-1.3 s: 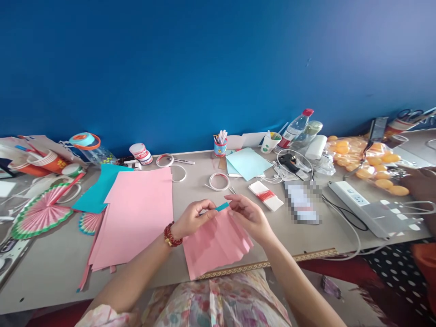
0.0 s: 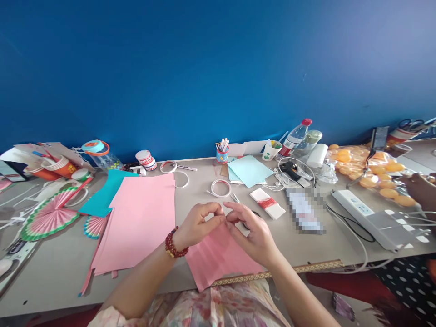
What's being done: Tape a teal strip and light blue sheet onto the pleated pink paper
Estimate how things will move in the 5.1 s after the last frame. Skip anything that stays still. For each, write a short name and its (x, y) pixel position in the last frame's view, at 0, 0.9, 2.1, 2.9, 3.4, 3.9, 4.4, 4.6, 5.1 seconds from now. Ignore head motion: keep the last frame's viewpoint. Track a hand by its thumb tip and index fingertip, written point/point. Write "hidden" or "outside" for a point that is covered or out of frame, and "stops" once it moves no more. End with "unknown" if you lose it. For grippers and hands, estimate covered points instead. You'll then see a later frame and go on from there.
pleated pink paper with teal edge: (221, 253) (223, 251) (207, 242) (211, 254) (216, 246) (214, 237) (211, 237) stops
left hand: (226, 214)/(219, 223) (209, 227)/(197, 230) (178, 219)/(176, 225) (188, 229)/(186, 227) (192, 221)/(189, 224) (186, 216)/(185, 222) (211, 255)/(213, 227) (210, 261)/(212, 230) (209, 262)/(211, 231)
right hand: (232, 223)/(225, 206) (240, 209)/(248, 218) (232, 212)/(235, 220) (195, 225)/(202, 226) (216, 213)/(226, 219) (222, 209)/(228, 210) (214, 238)/(213, 217) (214, 242)/(213, 217) (214, 244)/(212, 219)

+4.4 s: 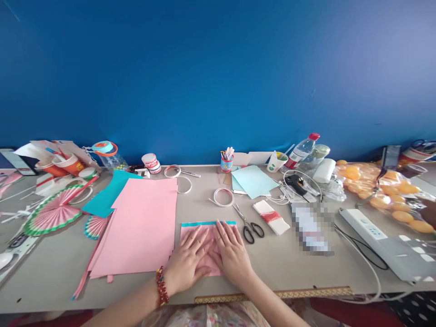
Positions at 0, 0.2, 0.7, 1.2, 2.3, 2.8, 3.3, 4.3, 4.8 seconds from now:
light blue paper sheet: (254, 181) (254, 181) (254, 181) (254, 181) (215, 247) (210, 226) (206, 246) (206, 241) (207, 239)
left hand: (209, 268)/(213, 238) (208, 274)/(212, 240) (206, 274)/(211, 242) (210, 283)/(218, 252) (204, 234)/(208, 230) (189, 224)/(193, 221) (183, 264)/(193, 263) (182, 265)/(189, 263) (186, 263)/(185, 268)
right hand: (213, 249)/(213, 226) (213, 253)/(213, 226) (213, 256)/(213, 229) (250, 196)/(252, 185) (227, 249)/(225, 228) (236, 223)/(228, 222) (228, 261)/(219, 258) (232, 265)/(226, 262) (230, 264)/(227, 265)

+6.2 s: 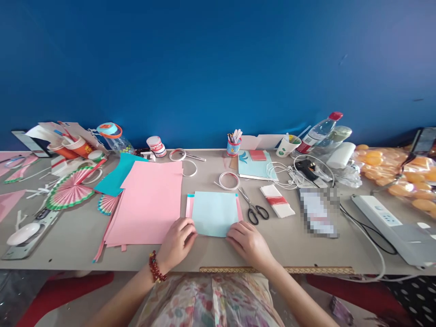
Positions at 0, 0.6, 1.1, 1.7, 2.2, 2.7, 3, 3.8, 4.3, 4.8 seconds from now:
pleated pink paper with teal edge: (238, 210) (238, 210) (238, 210) (238, 210) (238, 210) (238, 210) (238, 210) (232, 194) (210, 186) (210, 186)
light blue paper sheet: (215, 213) (214, 213) (214, 213) (214, 213) (214, 213) (214, 213) (215, 210) (209, 196) (210, 210) (209, 210)
teal paper sheet: (119, 175) (119, 175) (120, 175) (150, 179) (150, 185) stops
white tape roll with red core: (229, 181) (229, 181) (229, 181) (229, 181) (229, 181) (229, 181) (229, 181) (229, 181) (223, 171) (214, 178)
left hand: (192, 232)/(195, 236) (145, 195)/(146, 188) (112, 179)/(103, 174) (131, 186)/(128, 182) (182, 218)/(185, 199) (197, 237)/(198, 227) (200, 232)/(199, 235) (190, 211)/(194, 214) (187, 223)/(198, 214) (211, 186)/(212, 186)
right hand: (229, 236)/(228, 238) (221, 232)/(220, 236) (222, 232)/(220, 235) (222, 232)/(220, 235) (222, 231)/(220, 235) (221, 232)/(221, 235) (223, 231)/(223, 235) (215, 213)/(215, 214) (227, 177)/(224, 177) (214, 196)/(212, 197)

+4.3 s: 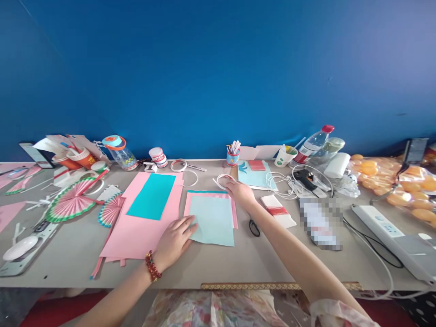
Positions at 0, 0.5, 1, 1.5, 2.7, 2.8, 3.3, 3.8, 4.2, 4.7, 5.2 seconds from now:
white tape roll with red core: (224, 182) (217, 191) (236, 195) (232, 189) (225, 196) (229, 198) (227, 191) (206, 194) (197, 195) (191, 196) (193, 197)
clear water bottle with red cap: (312, 145) (312, 145) (312, 145) hidden (240, 214) (240, 219) (240, 219) (240, 219) (240, 219) (240, 217) (323, 155)
thin white tape roll: hidden hidden hidden hidden hidden hidden hidden hidden (259, 151) (218, 180) (218, 180)
thin clear tape roll: hidden hidden hidden hidden hidden hidden hidden hidden (262, 153) (222, 192) (222, 192)
left hand: (188, 235)/(199, 226) (213, 197)/(214, 197) (224, 185)/(218, 199) (220, 187)/(218, 203) (217, 197)/(218, 211) (221, 201)/(222, 215) (218, 195)/(217, 210) (200, 189)/(199, 203) (192, 187)/(191, 201) stops
right hand: (228, 187)/(225, 187) (216, 207)/(214, 208) (245, 205)/(240, 198) unknown

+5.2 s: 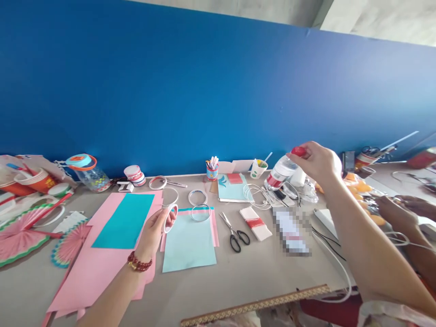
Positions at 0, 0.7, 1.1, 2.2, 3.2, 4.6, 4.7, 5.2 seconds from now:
white tape roll with red core: (170, 218) (175, 218) (183, 216) (158, 183) stops
clear water bottle with red cap: (284, 169) (278, 162) stops
left hand: (168, 211)/(168, 224) (170, 208)/(173, 221) (180, 222)/(186, 225) (183, 232)/(188, 234) (188, 234)/(192, 239) (187, 234)/(190, 239) (187, 234)/(190, 239) (193, 222)/(198, 220)

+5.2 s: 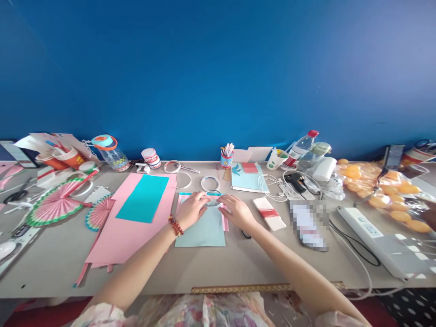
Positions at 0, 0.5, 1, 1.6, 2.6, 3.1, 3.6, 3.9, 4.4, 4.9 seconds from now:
pleated pink paper with teal edge: (204, 199) (204, 199) (204, 199) (200, 205) (203, 208) stops
light blue paper sheet: (201, 224) (201, 224) (203, 225) (201, 236) (204, 243) (204, 245) stops
thin clear tape roll: (213, 199) (208, 200) (224, 215) (221, 224) (225, 209) (225, 208) (219, 213) (213, 227) (213, 229) (211, 233)
left hand: (205, 206)/(210, 205) (196, 205)/(200, 199) (200, 241)/(204, 223) (191, 221)/(190, 210) (185, 217)/(191, 213) (184, 216)/(188, 217) (200, 225)/(204, 213) (206, 234)/(207, 236) (204, 230)/(206, 233) (203, 232)/(202, 238)
right hand: (222, 208)/(216, 205) (213, 210)/(215, 210) (223, 227)/(228, 226) (227, 236)/(226, 233) (235, 219)/(230, 217) (232, 219)/(226, 217) (227, 224)/(219, 226) (221, 234)/(217, 230) (218, 236)/(216, 234) (216, 237)/(215, 239)

